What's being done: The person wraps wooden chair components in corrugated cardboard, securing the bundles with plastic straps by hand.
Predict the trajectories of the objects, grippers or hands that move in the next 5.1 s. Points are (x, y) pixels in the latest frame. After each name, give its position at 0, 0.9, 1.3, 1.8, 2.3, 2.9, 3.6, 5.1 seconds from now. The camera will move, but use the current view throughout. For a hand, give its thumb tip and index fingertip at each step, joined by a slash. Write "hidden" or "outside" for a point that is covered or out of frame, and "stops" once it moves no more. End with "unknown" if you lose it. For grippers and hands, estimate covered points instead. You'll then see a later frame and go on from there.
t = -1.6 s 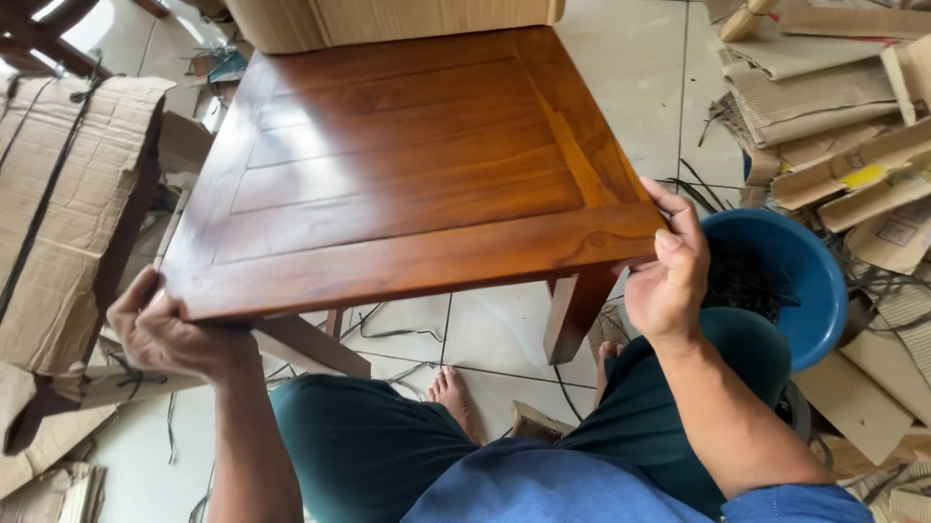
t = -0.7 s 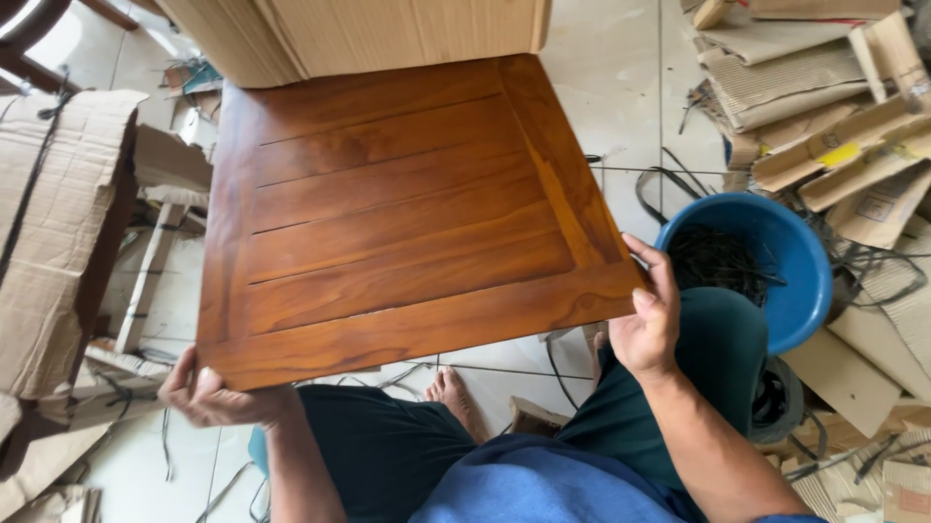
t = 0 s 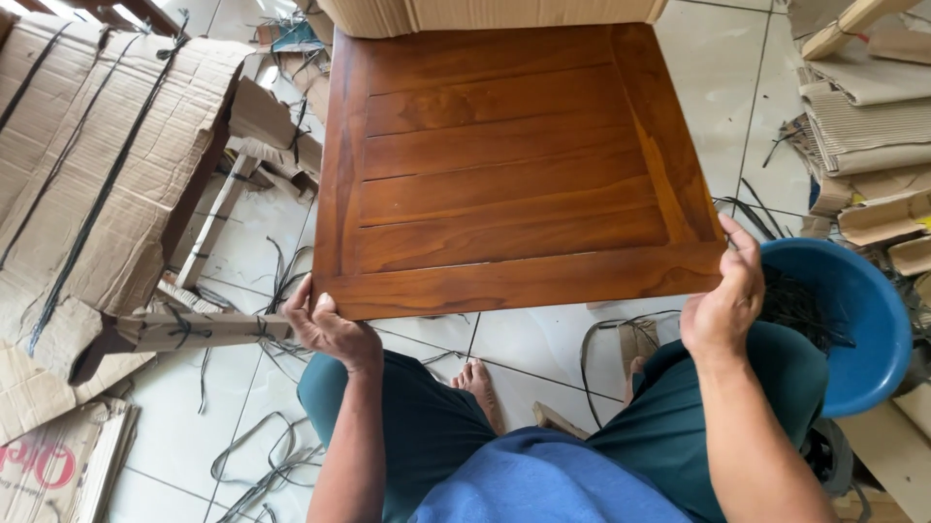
wooden chair with carved backrest: (502, 160) (546, 172) (541, 162) stops
plain brown cardboard sheet: (487, 12) (491, 2) outside outside outside outside outside outside
left hand: (322, 308)/(314, 284) (408, 287)/(378, 255) (393, 55)/outside outside outside outside outside unknown
right hand: (731, 258)/(724, 220) (767, 186)/(768, 167) (743, 35)/outside outside outside outside outside outside

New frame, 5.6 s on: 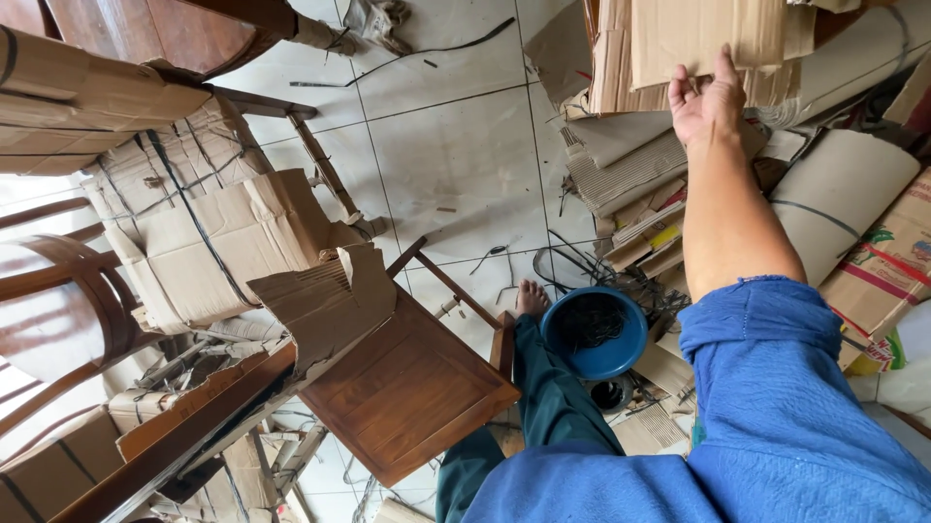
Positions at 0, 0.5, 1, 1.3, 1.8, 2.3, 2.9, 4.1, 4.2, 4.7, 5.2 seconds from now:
cardboard piece with blue AQUA print: (706, 32) (607, 10) (463, 199) (426, 402) outside outside (363, 515) (378, 467) (376, 484) (385, 485) (366, 483)
right hand: (726, 43)/(704, 58) (621, 43)/(612, 54) (567, 282)/(568, 310) (518, 444)/(535, 437) outside outside (461, 456)/(444, 452) (433, 466)/(423, 468) (429, 465)/(420, 467) (409, 474)/(397, 469) (411, 465)/(395, 455)

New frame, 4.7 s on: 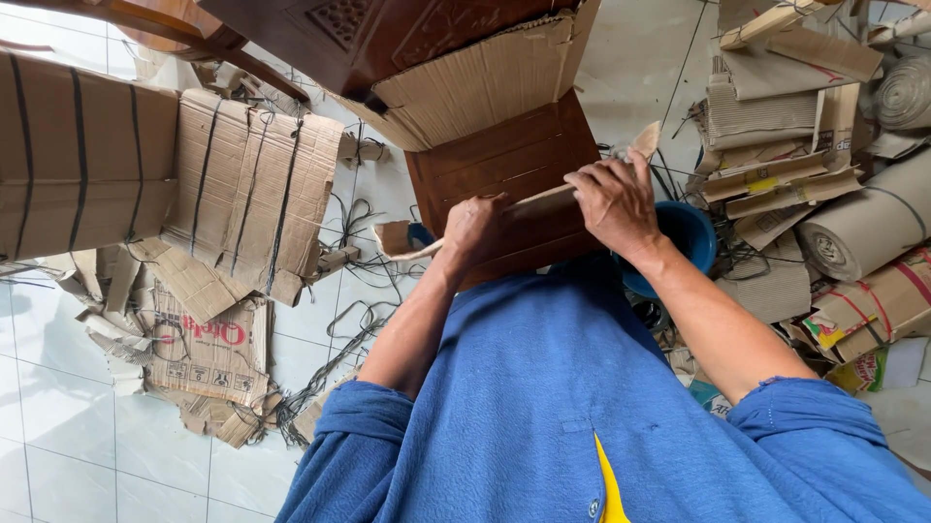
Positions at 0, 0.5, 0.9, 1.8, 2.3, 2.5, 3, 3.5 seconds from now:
plain brown cardboard sheet: (477, 87) (477, 87) (477, 87) (473, 111) (505, 157) (509, 163) (504, 179) (483, 87)
cardboard piece with blue AQUA print: (538, 203) (531, 187) (520, 186) (508, 189) (520, 187) (524, 190) (511, 196) (510, 173)
left hand: (508, 219)/(508, 205) (486, 198)/(485, 181) (482, 197)/(476, 178) (455, 192)/(443, 157) (470, 190)/(464, 141) (470, 188)/(466, 166) (429, 200)/(426, 186) (435, 166)/(414, 115)
right hand: (579, 192)/(572, 180) (586, 181)/(581, 161) (577, 154)/(571, 130) (551, 61)/(538, 43) (565, 155)/(558, 151) (554, 190)/(559, 156) (588, 186)/(584, 170) (587, 143)/(581, 91)

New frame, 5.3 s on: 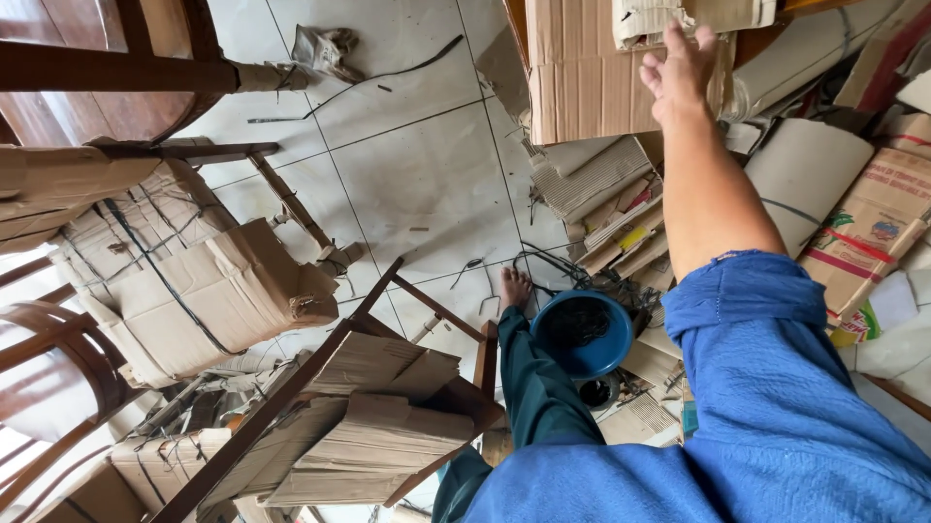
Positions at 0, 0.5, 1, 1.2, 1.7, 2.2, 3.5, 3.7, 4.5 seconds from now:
pale whitish cardboard sheet: (691, 17) (668, 26) (584, 66) (499, 182) outside outside outside outside outside
right hand: (673, 21)/(696, 24) (619, 44)/(620, 29) (555, 167)/(545, 158) (553, 236)/(545, 222) outside outside outside outside outside

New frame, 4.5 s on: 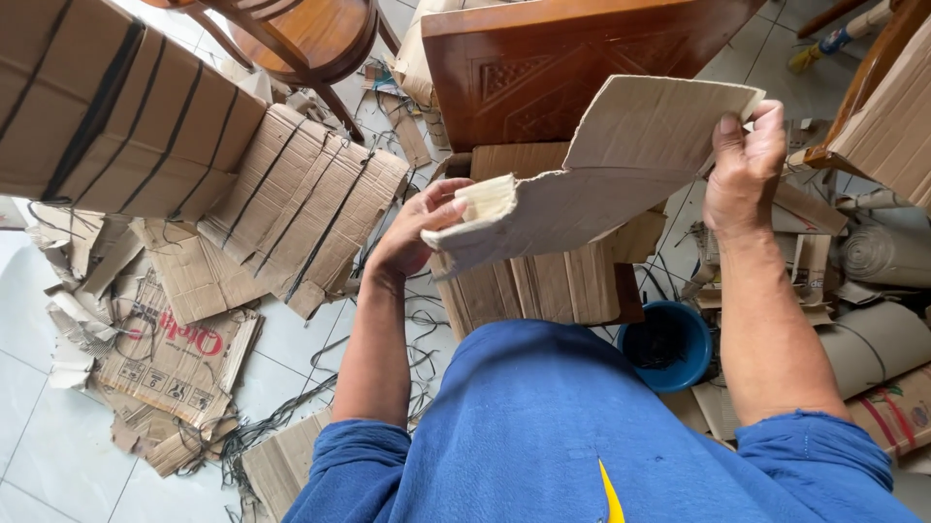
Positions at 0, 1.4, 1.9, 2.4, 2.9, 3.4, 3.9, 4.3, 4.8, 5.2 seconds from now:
pale whitish cardboard sheet: (575, 189) (561, 64) (598, 67) (572, 74) (561, 68) (556, 73) (578, 91) (588, 50) (569, 71) (555, 63)
left hand: (464, 211)/(477, 194) outside (568, 21)/outside (533, 23)/outside (528, 24)/outside (527, 27)/outside (522, 37)/outside (512, 4)/outside (535, 5)/outside (526, 26)/outside

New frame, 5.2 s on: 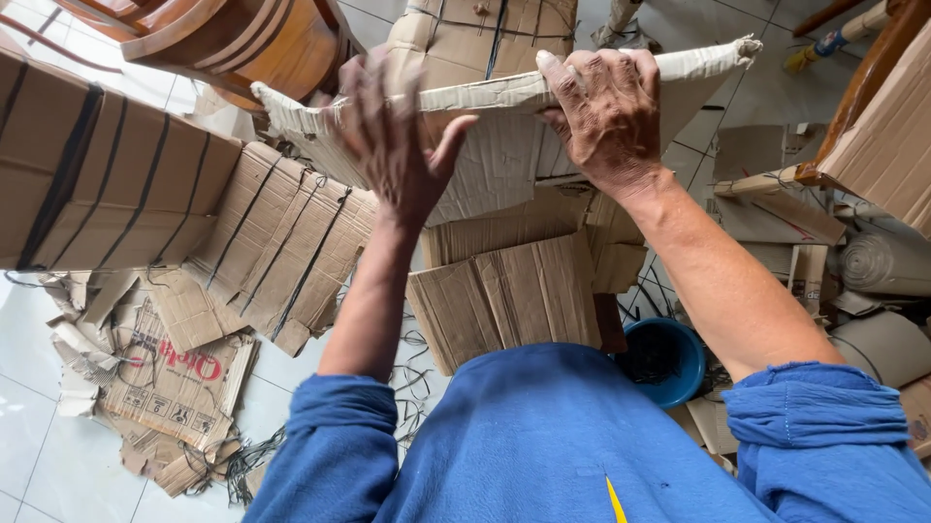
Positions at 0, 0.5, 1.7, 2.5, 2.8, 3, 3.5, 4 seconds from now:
plain brown cardboard sheet: (509, 232) (509, 232) (509, 232) (514, 231) (517, 230) (515, 234) (520, 263) (519, 285)
cardboard piece with blue AQUA print: (505, 298) (505, 298) (505, 298) (508, 302) (510, 302) (509, 305) (515, 315) (511, 331)
pale whitish cardboard sheet: (502, 145) (497, 141) (521, 142) (506, 172) stops
left hand: (467, 115)/(404, 80) (390, 94)/(382, 97) (418, 104)/(363, 59) (478, 304)/(464, 289) (474, 314)/(462, 300) (475, 307)/(464, 292) (485, 287)/(484, 262) (483, 275)/(480, 255)

